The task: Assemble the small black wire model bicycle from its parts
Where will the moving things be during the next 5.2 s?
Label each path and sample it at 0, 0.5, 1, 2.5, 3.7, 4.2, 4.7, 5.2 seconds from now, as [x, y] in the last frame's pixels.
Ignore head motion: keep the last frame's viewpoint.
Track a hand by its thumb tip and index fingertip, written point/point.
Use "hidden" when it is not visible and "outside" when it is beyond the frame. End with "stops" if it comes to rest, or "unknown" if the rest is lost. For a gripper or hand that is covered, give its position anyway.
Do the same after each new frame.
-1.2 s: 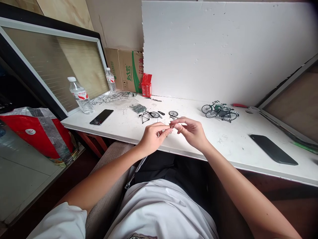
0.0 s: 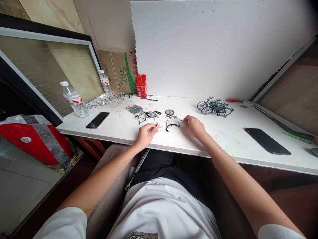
small thin screwdriver: [181, 120] [168, 124] stops
right hand: [183, 121]/[183, 122] [169, 123]/[168, 124] stops

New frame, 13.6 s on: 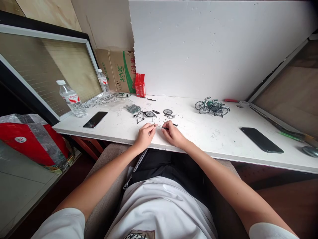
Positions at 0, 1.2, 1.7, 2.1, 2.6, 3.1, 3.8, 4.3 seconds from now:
small thin screwdriver: [165, 128] [168, 118] [166, 117] [162, 119] [166, 117] [172, 114] hidden hidden
left hand: [155, 128]/[159, 129] [153, 124]/[155, 125] [150, 120]/[150, 122] [150, 119]/[150, 122] [155, 120]/[152, 122] [165, 126]/[165, 126] [168, 126]/[168, 129] [167, 127]/[168, 129]
right hand: [162, 130]/[163, 128] [170, 121]/[168, 125] [160, 119]/[163, 121] [160, 120]/[160, 122] [163, 118]/[164, 121] [168, 118]/[166, 121] [166, 121]/[166, 123] [167, 122]/[166, 124]

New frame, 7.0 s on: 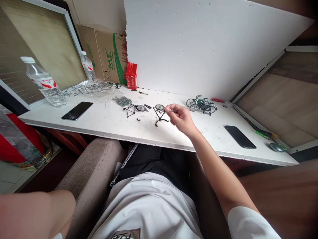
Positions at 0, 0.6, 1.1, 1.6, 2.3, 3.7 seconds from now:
small black bicycle crank piece: [162, 116] [156, 114] [152, 119] [152, 122] [153, 118] [144, 112]
small thin screwdriver: hidden hidden hidden hidden [162, 117] [165, 110]
right hand: [166, 109]/[166, 113] [165, 110]/[163, 113] [163, 116]/[161, 117] [163, 115]/[161, 118] [164, 114]/[159, 116] [167, 113]/[164, 110]

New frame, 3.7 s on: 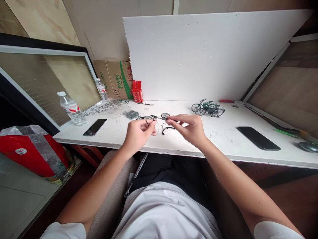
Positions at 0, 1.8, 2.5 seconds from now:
right hand: [169, 122]/[166, 120] [165, 124]/[162, 126] [164, 126]/[165, 125]

